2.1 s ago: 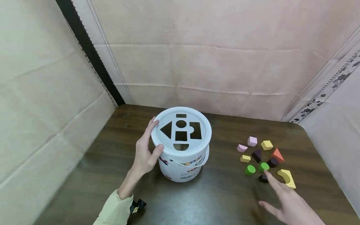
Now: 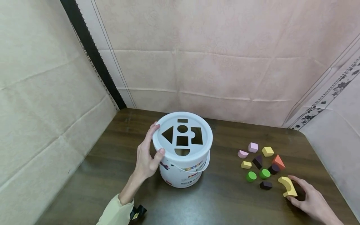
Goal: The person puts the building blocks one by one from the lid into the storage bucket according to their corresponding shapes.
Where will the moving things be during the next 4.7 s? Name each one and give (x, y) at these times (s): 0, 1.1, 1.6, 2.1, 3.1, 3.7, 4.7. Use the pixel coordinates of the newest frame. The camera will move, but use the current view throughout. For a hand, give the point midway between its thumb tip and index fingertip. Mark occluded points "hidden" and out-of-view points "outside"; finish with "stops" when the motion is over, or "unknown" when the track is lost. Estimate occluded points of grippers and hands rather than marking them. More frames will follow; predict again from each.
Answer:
yellow arch block: (289, 186) (284, 183) (274, 174) (264, 167) (236, 144) (216, 133) (199, 132)
right hand: (287, 188) (281, 185) (273, 176) (263, 169) (236, 147) (215, 136) (198, 135)

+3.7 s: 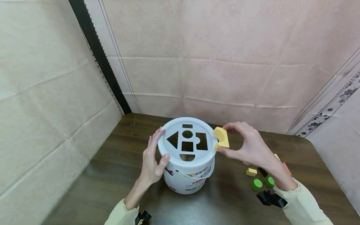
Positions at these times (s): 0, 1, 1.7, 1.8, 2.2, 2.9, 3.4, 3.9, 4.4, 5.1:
yellow arch block: (222, 138) (205, 137) hidden hidden hidden hidden hidden hidden hidden hidden
right hand: (220, 141) (203, 140) (203, 141) (206, 139) (243, 136) (287, 155) (292, 167) (290, 168) (287, 168) (284, 168)

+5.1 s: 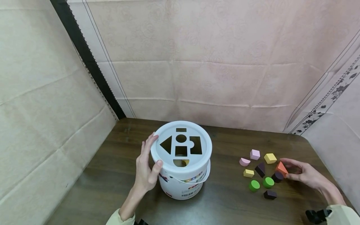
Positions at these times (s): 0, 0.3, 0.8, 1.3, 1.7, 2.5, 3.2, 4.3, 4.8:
orange triangular block: (281, 169) (282, 169) (282, 169) (282, 168) (283, 164) (262, 149) (237, 139) (186, 140) (171, 142)
right hand: (281, 168) (281, 167) (279, 168) (282, 168) (285, 163) (264, 148) (240, 138) (190, 139) (175, 141)

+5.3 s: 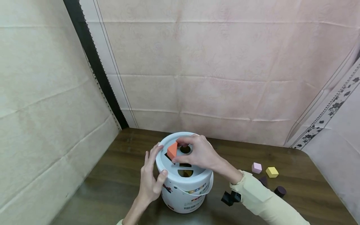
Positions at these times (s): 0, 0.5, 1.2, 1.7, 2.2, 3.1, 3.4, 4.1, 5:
right hand: (172, 153) (178, 150) (244, 142) (271, 156) (283, 173) (285, 188) (283, 190) (280, 190) (279, 186)

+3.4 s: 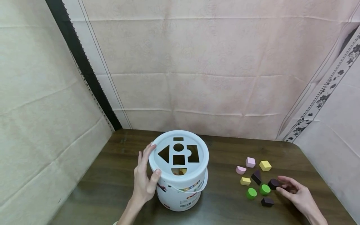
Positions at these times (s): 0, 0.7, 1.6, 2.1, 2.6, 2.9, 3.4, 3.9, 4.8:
dark purple cylinder block: (273, 184) (273, 183) (273, 181) (263, 172) (246, 163) (238, 153) (220, 144) (200, 142) (180, 143)
right hand: (276, 183) (272, 183) (272, 180) (262, 171) (246, 163) (239, 154) (219, 143) (199, 142) (180, 142)

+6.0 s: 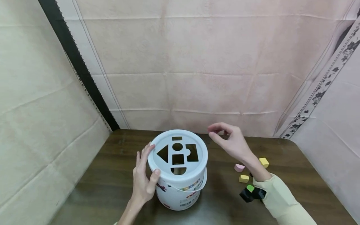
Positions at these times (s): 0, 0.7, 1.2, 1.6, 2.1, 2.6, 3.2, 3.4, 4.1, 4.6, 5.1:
yellow cube block: (264, 162) (264, 162) (264, 162) (264, 162) (264, 162) (264, 162) (263, 164) (263, 164) (265, 163) (258, 158) (249, 153)
right hand: (208, 132) (253, 150) (273, 161) (273, 161) (269, 161) (264, 161) (263, 163) (263, 164) (265, 163) (258, 157) (249, 151)

